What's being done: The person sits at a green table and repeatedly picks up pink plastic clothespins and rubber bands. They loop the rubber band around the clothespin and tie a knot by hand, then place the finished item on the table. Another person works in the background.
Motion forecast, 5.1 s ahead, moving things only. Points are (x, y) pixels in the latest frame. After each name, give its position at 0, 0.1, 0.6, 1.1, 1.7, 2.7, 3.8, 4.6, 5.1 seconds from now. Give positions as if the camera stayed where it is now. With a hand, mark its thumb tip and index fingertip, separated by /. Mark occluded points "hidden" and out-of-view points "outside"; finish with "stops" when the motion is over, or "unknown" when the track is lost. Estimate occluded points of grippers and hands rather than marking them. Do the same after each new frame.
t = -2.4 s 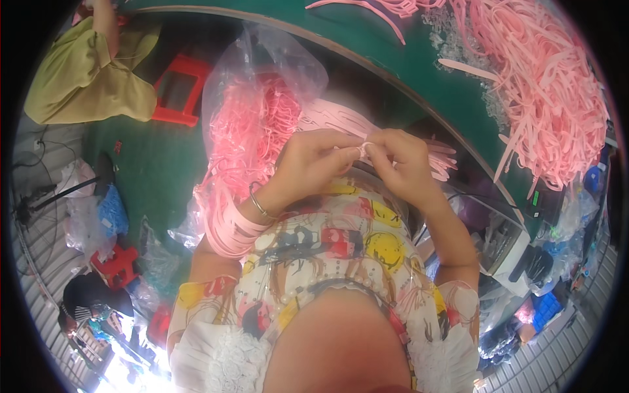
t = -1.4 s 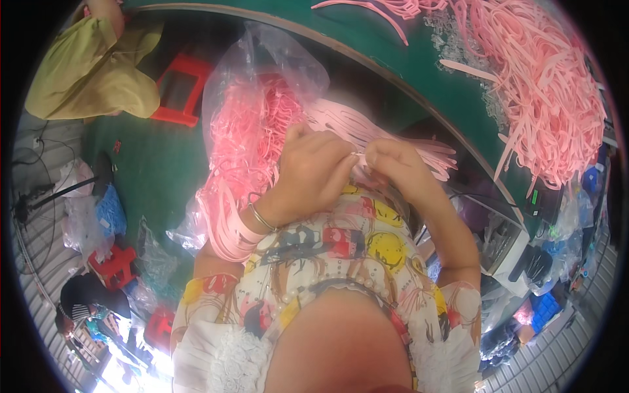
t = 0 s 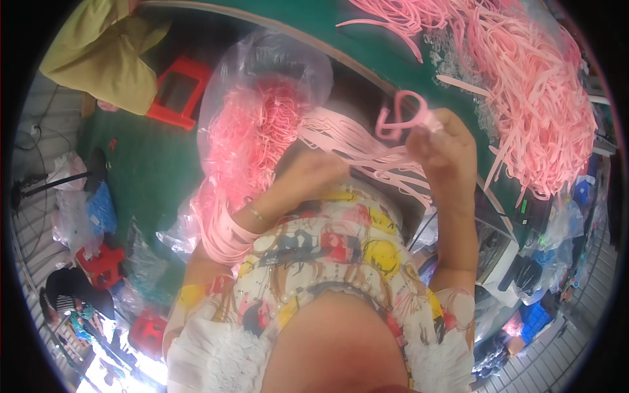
pink loop with pale pink strap: (408, 116) (420, 120) (459, 145) (392, 131) (393, 154) (385, 155) (397, 181) (392, 183) (389, 184)
left hand: (339, 170)/(347, 171) (350, 170)/(365, 184) (289, 108)/(305, 103) (367, 123)/(375, 134) (364, 123)/(398, 130) (354, 118)/(356, 131) (380, 173)/(376, 174) (410, 114)/(414, 106) (417, 89)/(421, 81)
right hand: (429, 131)/(414, 125) (449, 132)/(427, 125) (497, 188)/(480, 171) (392, 176)/(414, 133) (389, 177)/(408, 136) (394, 177)/(398, 147) (412, 192)/(413, 195) (408, 194)/(407, 194) (405, 195)/(404, 194)

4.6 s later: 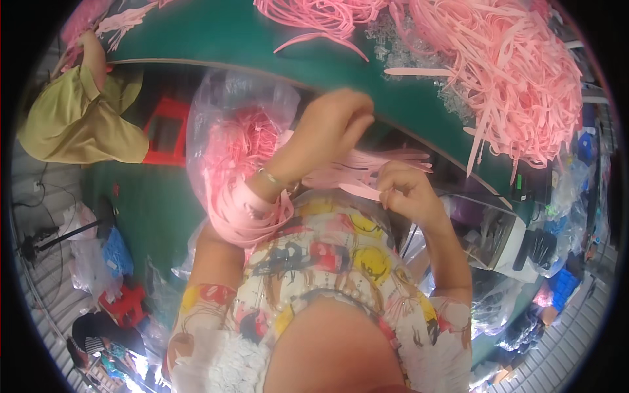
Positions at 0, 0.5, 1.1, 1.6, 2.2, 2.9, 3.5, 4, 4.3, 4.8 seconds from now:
pink loop with pale pink strap: (364, 191) (362, 192) (360, 193) (369, 194) (383, 195) (375, 195) (357, 206) (363, 195) (363, 191) (361, 180)
small clear plastic buckle: hidden hidden hidden (379, 176) (380, 190) (374, 192) (364, 200) (362, 195) (356, 191) (356, 178)
left hand: (366, 118)/(368, 110) (371, 90)/(372, 82) (373, 93)/(374, 82) (373, 176)/(378, 169) (363, 204)/(375, 191) (370, 198)/(367, 195) (359, 196)/(368, 215) (355, 196)/(358, 204) (353, 191)/(359, 197) (350, 181)/(349, 179)
right hand: (382, 198)/(381, 198) (379, 199)/(379, 199) (378, 200)/(378, 197) (386, 198)/(387, 195) (386, 200)/(386, 200) (383, 194)/(382, 196) (371, 198)/(373, 195) (373, 198)/(375, 192) (359, 200)/(359, 183) (362, 188)/(361, 174)

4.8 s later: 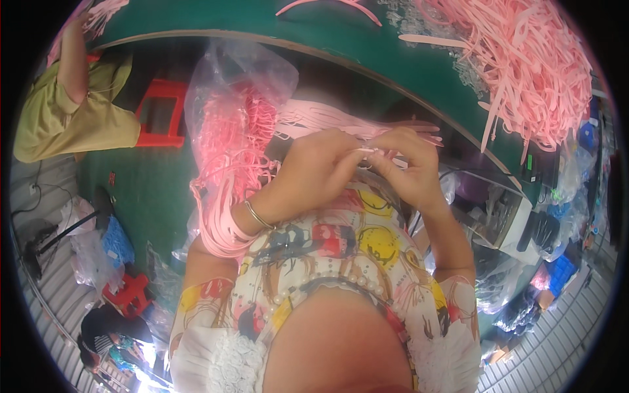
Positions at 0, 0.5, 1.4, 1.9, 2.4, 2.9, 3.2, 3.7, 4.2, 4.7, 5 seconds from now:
pink loop with pale pink strap: (371, 153) (349, 185) (307, 128) (228, 154) hidden hidden hidden hidden hidden hidden hidden
thin pink plastic loop: (332, 1) (332, 1) (332, 1) (332, 1) outside (357, 91) (351, 152) (354, 160) (373, 179) (371, 180) (354, 162)
pale pink flat strap: hidden hidden hidden hidden hidden hidden hidden (386, 159) (406, 176) (426, 159) (387, 136)
small clear plastic buckle: (366, 150) (349, 186) hidden hidden hidden hidden hidden hidden hidden hidden hidden
left hand: (360, 154)/(357, 151) (348, 172)/(352, 183) (288, 124)/(299, 127) (300, 123)/(311, 118) (383, 188)/(389, 180) (336, 100)/(343, 73) (350, 139)/(354, 134) (350, 149)/(352, 148) (366, 169)/(373, 169) (371, 171)/(372, 172) (350, 142)/(359, 144)
right hand: (372, 162)/(371, 146) (364, 189)/(361, 181) (333, 118)/(329, 92) (228, 172)/(219, 161) (360, 5)/outside (358, 128)/(354, 117) (383, 159)/(383, 152) (400, 168)/(401, 162) (423, 184)/(411, 176) (432, 180)/(424, 170) (407, 145)/(398, 145)

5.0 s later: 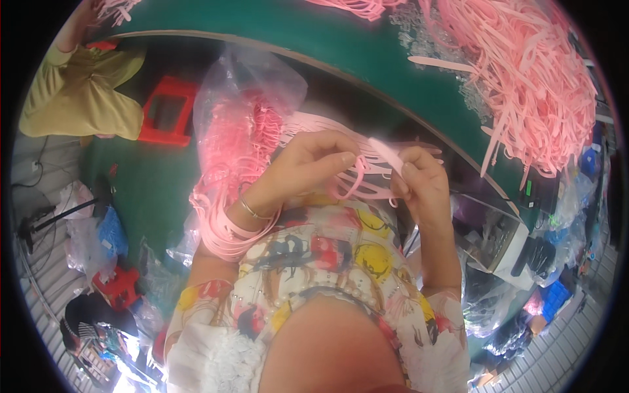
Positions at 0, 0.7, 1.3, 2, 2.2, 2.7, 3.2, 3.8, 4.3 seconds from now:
thin pink plastic loop: (352, 179) (342, 178) (349, 185) (348, 169) (342, 177) (328, 184) (332, 189) (323, 185) (319, 186)
pale pink flat strap: (386, 155) (365, 167) (368, 174) (355, 163) (352, 162) (354, 162) (356, 171) (352, 169) (350, 168)
left hand: (350, 159)/(358, 161) (338, 159)/(348, 162) (342, 166)/(350, 172) (338, 156)/(342, 154) (341, 157)/(347, 161) (336, 165)/(333, 176) (330, 175)/(323, 183) (321, 173)/(319, 182) (319, 176)/(317, 185)
right hand: (406, 165)/(397, 165) (381, 165)/(371, 168) (375, 166)/(365, 171) (362, 171)/(370, 165) (357, 148)/(353, 157) (369, 157)/(364, 161) (386, 153)/(373, 163) (378, 166)/(373, 156) (375, 163)/(373, 155)

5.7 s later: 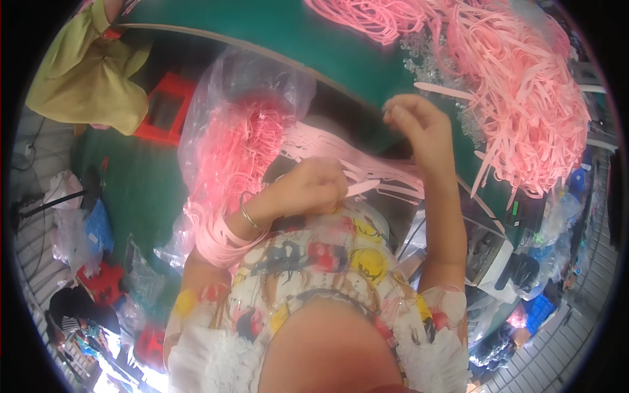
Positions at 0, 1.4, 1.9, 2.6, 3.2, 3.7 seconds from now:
pale pink flat strap: (360, 188) (347, 199) (348, 200) (347, 199) (355, 195) (353, 192)
small clear plastic buckle: (385, 113) (347, 187) (349, 187) (349, 191) (358, 191) (355, 191)
left hand: (337, 192)/(335, 201) (339, 198)/(335, 198) (338, 202)/(336, 201) (339, 196)/(337, 203) (346, 198)/(352, 187) (348, 187)/(356, 175)
right hand: (394, 111)/(386, 107) (356, 197)/(356, 191) (359, 195)/(356, 188) (358, 200)/(356, 191) (365, 193)/(364, 185) (363, 194)/(365, 190)

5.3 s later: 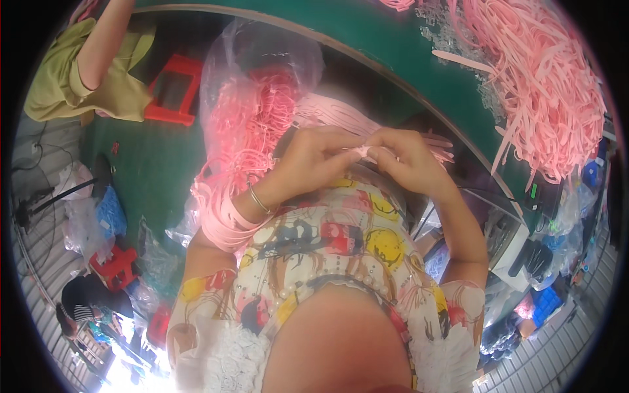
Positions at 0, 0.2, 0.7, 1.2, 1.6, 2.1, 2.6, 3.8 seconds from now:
thin pink plastic loop: hidden hidden hidden hidden (385, 169) (356, 167) (364, 149) (438, 151)
pale pink flat strap: (363, 151) (363, 142) (363, 145) (375, 145) (375, 158) (372, 146) (391, 136) (408, 160)
small clear plastic buckle: (363, 151) (363, 142) (365, 143) (375, 144) (375, 158) (369, 146) (377, 133) (467, 188)
left hand: (356, 156)/(364, 143) (359, 147)/(365, 138) (364, 155)/(361, 152) (363, 147)/(366, 143) (360, 158)/(367, 156) (367, 145)/(367, 157) (372, 135)/(374, 133) (358, 89)/(389, 109)
right hand: (373, 154)/(368, 152) (371, 142)/(369, 137) (375, 153)/(375, 147) (386, 152)/(383, 156) (376, 147)/(378, 163) (377, 150)/(383, 148) (378, 140)/(376, 133) (465, 190)/(454, 192)

